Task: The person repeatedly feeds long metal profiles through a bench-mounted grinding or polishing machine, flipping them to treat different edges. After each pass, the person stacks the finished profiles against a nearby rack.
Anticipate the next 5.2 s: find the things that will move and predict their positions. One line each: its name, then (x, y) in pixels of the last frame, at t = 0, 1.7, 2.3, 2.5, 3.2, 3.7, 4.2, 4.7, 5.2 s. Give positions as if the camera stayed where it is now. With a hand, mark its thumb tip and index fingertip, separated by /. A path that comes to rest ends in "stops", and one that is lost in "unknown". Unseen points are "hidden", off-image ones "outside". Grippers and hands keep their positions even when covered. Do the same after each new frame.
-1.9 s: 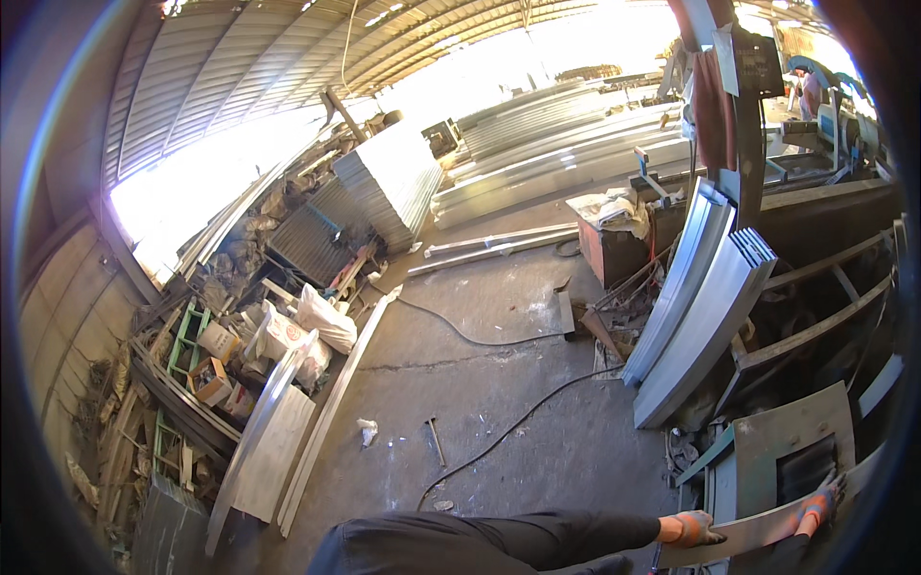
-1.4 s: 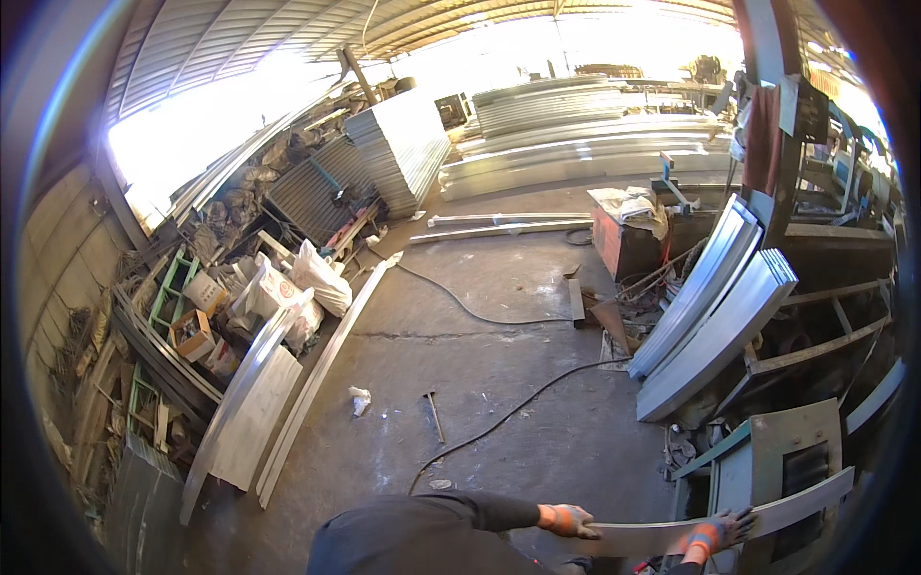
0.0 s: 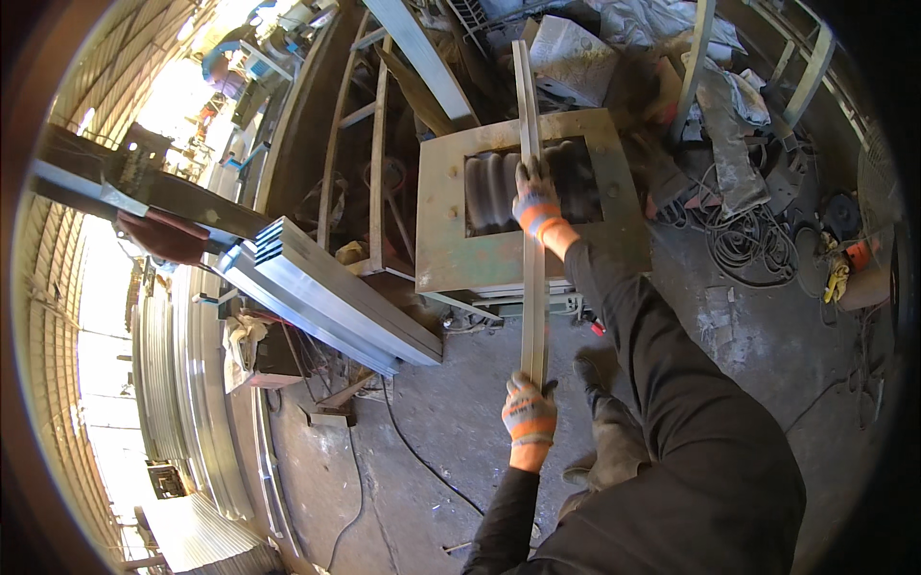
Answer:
pair of long rectangular aluminium tubes: (532, 230) (505, 497) (512, 453) (541, 404) (544, 202) (554, 325) (552, 411) (535, 294) (539, 210)
left hand: (554, 383)/(525, 382) outside outside (533, 544)/(527, 542) (547, 297)/(548, 313) (554, 471)/(550, 473) (546, 548)/(532, 549) (534, 452)/(532, 453) (561, 314)/(546, 324)
right hand: (523, 192)/(520, 163) (513, 491)/(504, 476) (516, 458)/(530, 426) (536, 385)/(561, 350) (510, 152)/(520, 131) (529, 333)/(539, 299) (525, 457)/(537, 419) (534, 278)/(545, 237) (507, 170)/(514, 148)

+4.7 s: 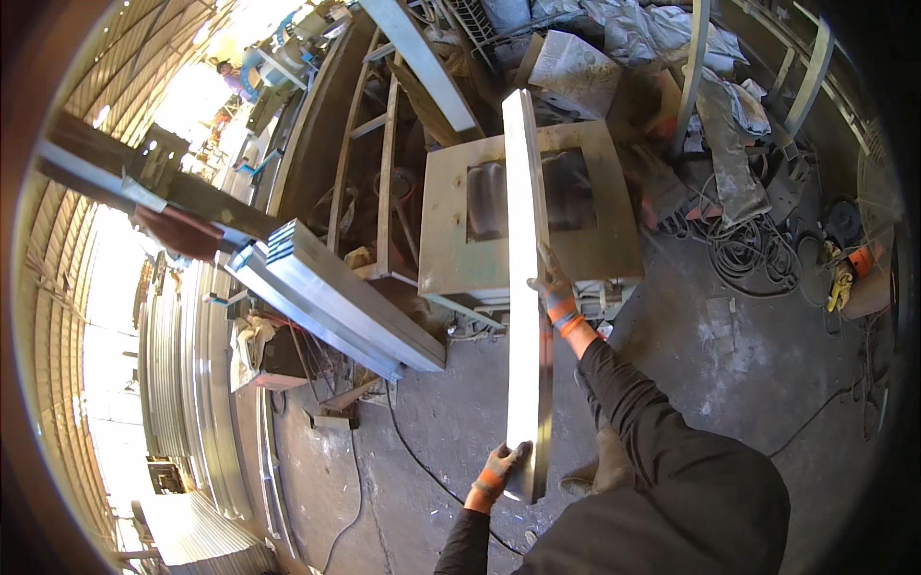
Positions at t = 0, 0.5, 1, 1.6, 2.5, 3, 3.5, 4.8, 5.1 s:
pair of long rectangular aluminium tubes: (528, 295) (534, 216) (541, 351) (503, 485) (500, 427) (533, 308) (532, 249) (544, 397) (538, 392)
left hand: (525, 448)/(524, 450) (552, 313)/(540, 324) (542, 490)/(529, 489) outside outside/(458, 571) (515, 532)/(504, 526) (510, 441)/(518, 439) (526, 528)/(541, 542) (521, 539)/(535, 539)
right hand: (527, 280)/(538, 241) (505, 179)/(513, 158) (516, 352)/(519, 326) (506, 519)/(472, 499) (489, 398)/(489, 373) (528, 282)/(535, 274) (518, 186)/(549, 173) (528, 369)/(529, 341) (528, 364)/(523, 337)

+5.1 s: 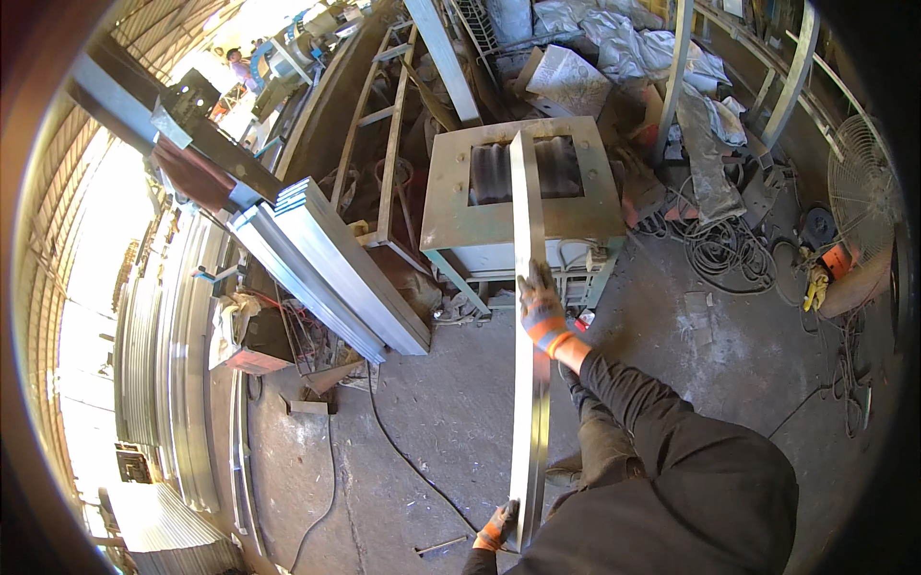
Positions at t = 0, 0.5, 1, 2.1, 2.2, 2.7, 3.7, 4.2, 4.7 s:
pair of long rectangular aluminium tubes: (532, 331) (531, 199) (537, 258) (527, 185) (527, 187) (531, 278) (529, 205) (538, 256) (526, 382)
left hand: (515, 497)/(528, 502) (534, 296)/(527, 315) (536, 402)/(526, 413) (543, 310)/(519, 306) (544, 309)/(520, 305) (540, 452)/(516, 452) (536, 298)/(529, 313) (538, 386)/(530, 395) (518, 537)/(497, 545)
right hand: (524, 300)/(520, 275) (505, 152)/(515, 138) (518, 223)/(521, 201) (514, 152)/(518, 133) (516, 152)/(521, 132) (520, 259)/(524, 227) (502, 168)/(516, 147) (517, 229)/(525, 203) (503, 405)/(542, 363)

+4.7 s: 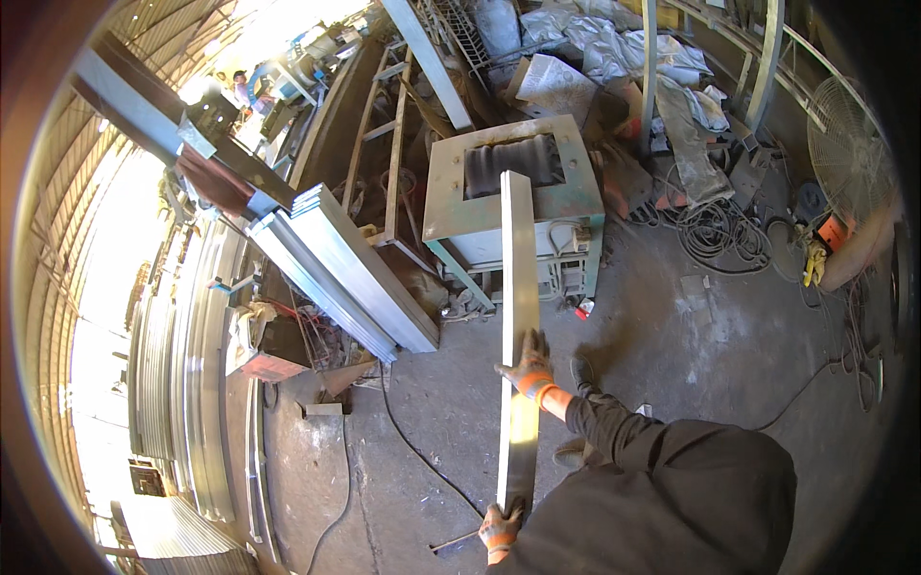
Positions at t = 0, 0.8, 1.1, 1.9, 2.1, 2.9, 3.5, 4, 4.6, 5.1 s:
pair of long rectangular aluminium tubes: (520, 345) (518, 383) (516, 392) (499, 380) (500, 379) (517, 204) (525, 221) (524, 329) (510, 246) (516, 177)
left hand: (521, 502)/(501, 513) (491, 512)/(499, 509) (494, 528)/(513, 527) (517, 536)/(494, 530) (523, 538)/(493, 536) (521, 287)/(518, 302) (528, 323)/(526, 332) (524, 470)/(512, 476) (508, 372)/(513, 381) (523, 239)/(523, 252)
right hand: (499, 367)/(532, 327) (536, 385)/(529, 382) (524, 378)/(511, 377) (506, 380)/(508, 360) (504, 371)/(509, 353) (491, 178)/(501, 159) (504, 201)/(509, 181) (503, 334)/(512, 302) (515, 234)/(523, 209) (494, 146)/(502, 134)

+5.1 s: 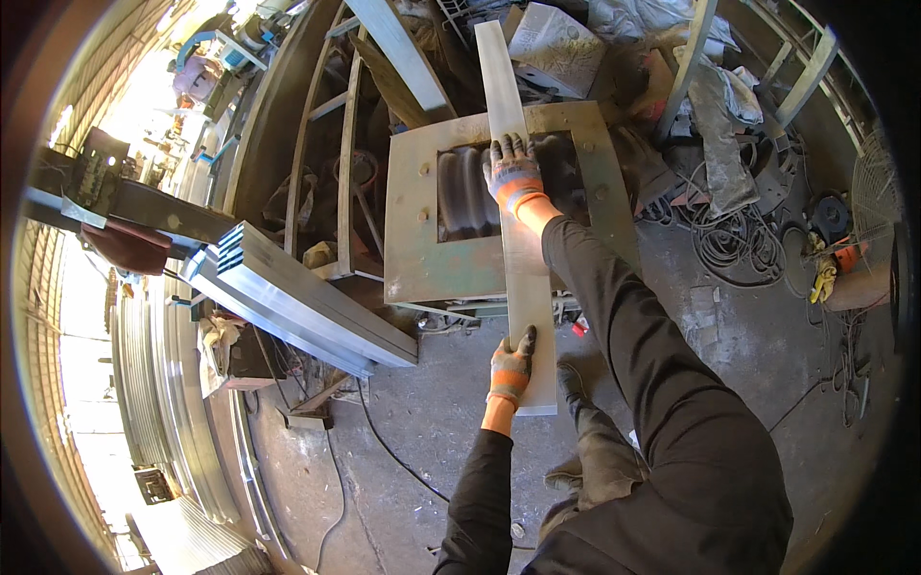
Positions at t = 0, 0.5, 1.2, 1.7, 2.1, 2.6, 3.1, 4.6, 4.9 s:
pair of long rectangular aluminium tubes: (521, 223) (527, 347) (407, 543) (288, 520) (283, 420) (297, 345) (313, 318) stops
left hand: (530, 330)/(527, 335) (528, 506)/(522, 502) outside (246, 565)/(217, 557) (238, 451)/(231, 435) (241, 355)/(245, 339) (262, 311)/(265, 299) (209, 285)/(200, 278) (205, 277)/(198, 268)
right hand: (485, 164)/(497, 141) (499, 372)/(512, 338) outside (317, 509)/(303, 496) (306, 426)/(292, 392) (346, 382)/(361, 355) (357, 408)/(371, 386) (340, 408)/(354, 392) (329, 405)/(340, 383)

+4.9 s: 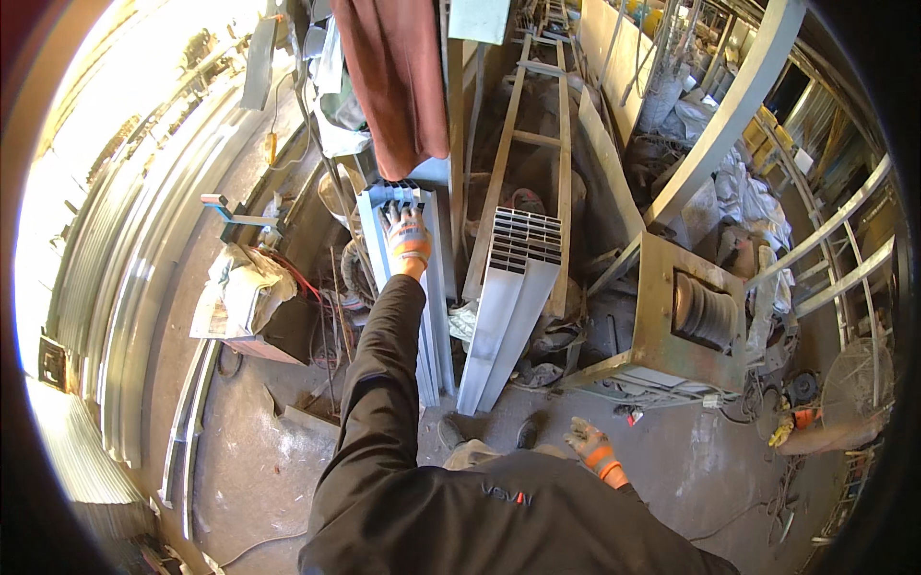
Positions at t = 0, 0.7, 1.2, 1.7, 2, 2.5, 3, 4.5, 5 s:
pair of long rectangular aluminium tubes: (413, 287) (458, 396) outside (689, 469) (715, 467) (739, 453) (748, 484) (747, 462) (745, 463)
left hand: (424, 227)/(415, 208) (427, 408)/(414, 400) unknown
right hand: (566, 439)/(574, 419) (570, 446)/(567, 426) (536, 544)/(509, 523) (722, 422)/(708, 400) (759, 424)/(740, 395) (775, 423)/(753, 403) (780, 424)/(761, 401) (778, 405)/(760, 390) (772, 404)/(758, 386)

